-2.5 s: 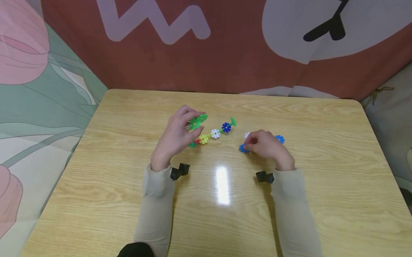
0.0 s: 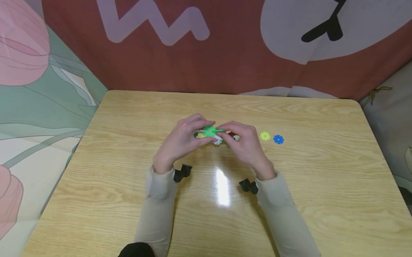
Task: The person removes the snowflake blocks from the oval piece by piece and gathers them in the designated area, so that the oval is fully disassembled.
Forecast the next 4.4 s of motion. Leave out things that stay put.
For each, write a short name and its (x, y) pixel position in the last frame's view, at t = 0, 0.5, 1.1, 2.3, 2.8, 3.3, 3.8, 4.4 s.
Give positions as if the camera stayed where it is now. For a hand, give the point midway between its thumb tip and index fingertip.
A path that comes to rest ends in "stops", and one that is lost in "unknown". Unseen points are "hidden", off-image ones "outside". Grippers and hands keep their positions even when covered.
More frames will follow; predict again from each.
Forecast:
multicolored snowflake block chain: (205, 135) (206, 137) (206, 137) (203, 133) (201, 134) (201, 131) (199, 137) (195, 147)
light green snowflake block: (220, 131) (219, 131) (220, 130) (227, 127) (243, 119) (253, 119) (262, 139) (257, 150)
light green snowflake block: (210, 131) (209, 132) (209, 131) (206, 127) (201, 124) (200, 119) (198, 118) (193, 121)
left hand: (217, 134) (217, 135) (217, 133) (215, 129) (210, 125) (202, 118) (200, 117) (194, 118)
right hand: (218, 133) (218, 133) (219, 131) (224, 128) (240, 120) (253, 120) (265, 137) (261, 148)

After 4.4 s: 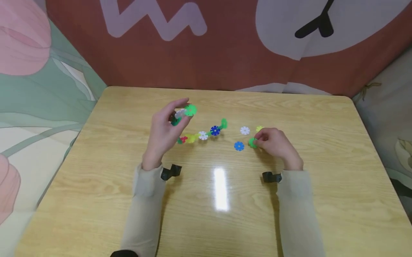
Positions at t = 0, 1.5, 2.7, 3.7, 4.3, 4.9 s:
multicolored snowflake block chain: (192, 136) (203, 136) (203, 137) (202, 139) (198, 135) (198, 140)
light green snowflake block: (190, 111) (216, 128) (220, 130) (222, 129) (246, 119) (264, 123)
white snowflake block: (181, 113) (208, 133) (212, 134) (212, 135) (204, 127) (200, 120)
dark green snowflake block: (176, 120) (199, 136) (202, 137) (201, 139) (193, 132) (188, 126)
left hand: (191, 108) (218, 131) (213, 136) (214, 135) (206, 129) (202, 123)
right hand: (256, 141) (217, 132) (221, 132) (221, 134) (245, 122) (266, 124)

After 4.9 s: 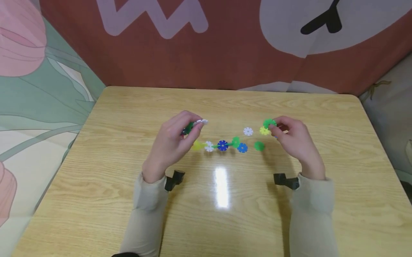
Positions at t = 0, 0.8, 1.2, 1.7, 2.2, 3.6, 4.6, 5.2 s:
light green snowflake block: (270, 124) (273, 143) (273, 145) stops
white snowflake block: (202, 122) (203, 124) (204, 125) (206, 128) (215, 135) (222, 134) stops
dark green snowflake block: (189, 128) (191, 129) (192, 131) (196, 131) (203, 137) (210, 137) stops
blue snowflake block: hidden hidden hidden (188, 136) (193, 139) (198, 137) stops
left hand: (204, 125) (206, 127) (208, 129) (210, 126) (217, 132) (218, 141) stops
right hand: (271, 125) (275, 141) (276, 143) (245, 129) (217, 138) (221, 137) (221, 139) (224, 138)

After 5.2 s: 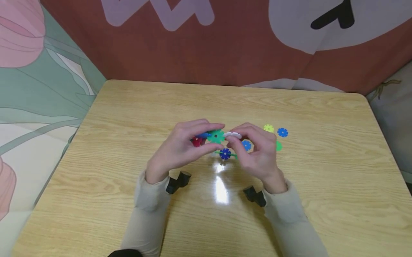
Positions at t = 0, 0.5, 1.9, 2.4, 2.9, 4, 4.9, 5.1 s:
multicolored snowflake block chain: (202, 142) (199, 138) (202, 143) (205, 141) (208, 133) (207, 146) stops
white snowflake block: (232, 135) (275, 115) (234, 136) stops
dark green snowflake block: (216, 136) (208, 129) (215, 137) (218, 134) (225, 129) (227, 138) (229, 137) (233, 137)
blue snowflake block: (205, 135) (196, 130) (203, 136) (206, 134) (213, 131) (218, 131) stops
left hand: (224, 141) (218, 133) (223, 142) (223, 135) (221, 130) (220, 136) (223, 135) (224, 134)
right hand: (230, 137) (271, 116) (241, 136) (232, 127) (229, 132) (229, 134) (234, 136) (237, 136)

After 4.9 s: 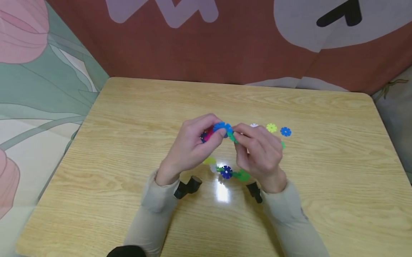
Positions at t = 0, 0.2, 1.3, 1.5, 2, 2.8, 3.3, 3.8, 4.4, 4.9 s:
multicolored snowflake block chain: (209, 146) (210, 144) (201, 134) (201, 133) (202, 131) (206, 131) (205, 131) (206, 131) (215, 143) (215, 140)
dark green snowflake block: (232, 136) (237, 136) (254, 129) (280, 117) (304, 100) (299, 137) (296, 145) stops
blue snowflake block: (223, 129) (223, 128) (211, 119) (212, 117) (215, 117) (220, 120) (220, 120) (222, 117) (239, 136) (242, 133)
left hand: (226, 134) (227, 133) (216, 126) (217, 125) (218, 124) (222, 125) (222, 126) (224, 123) (234, 139) (234, 139)
right hand: (237, 134) (240, 135) (249, 130) (272, 118) (304, 102) (304, 135) (301, 145) (297, 132) (235, 141) (240, 138)

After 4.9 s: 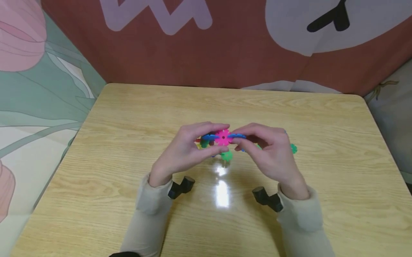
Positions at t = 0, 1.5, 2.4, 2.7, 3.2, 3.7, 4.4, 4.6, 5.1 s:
multicolored snowflake block chain: (210, 143) (201, 137) (199, 137) (199, 137) (199, 137) (202, 146) (205, 153) (205, 155) (203, 158)
blue snowflake block: (237, 136) (247, 129) (232, 157) stops
left hand: (229, 142) (219, 133) (217, 131) (217, 132) (218, 132) (225, 139) (227, 133) stops
right hand: (234, 140) (245, 132) (233, 157) (233, 159) (233, 153) (227, 134) (234, 134) stops

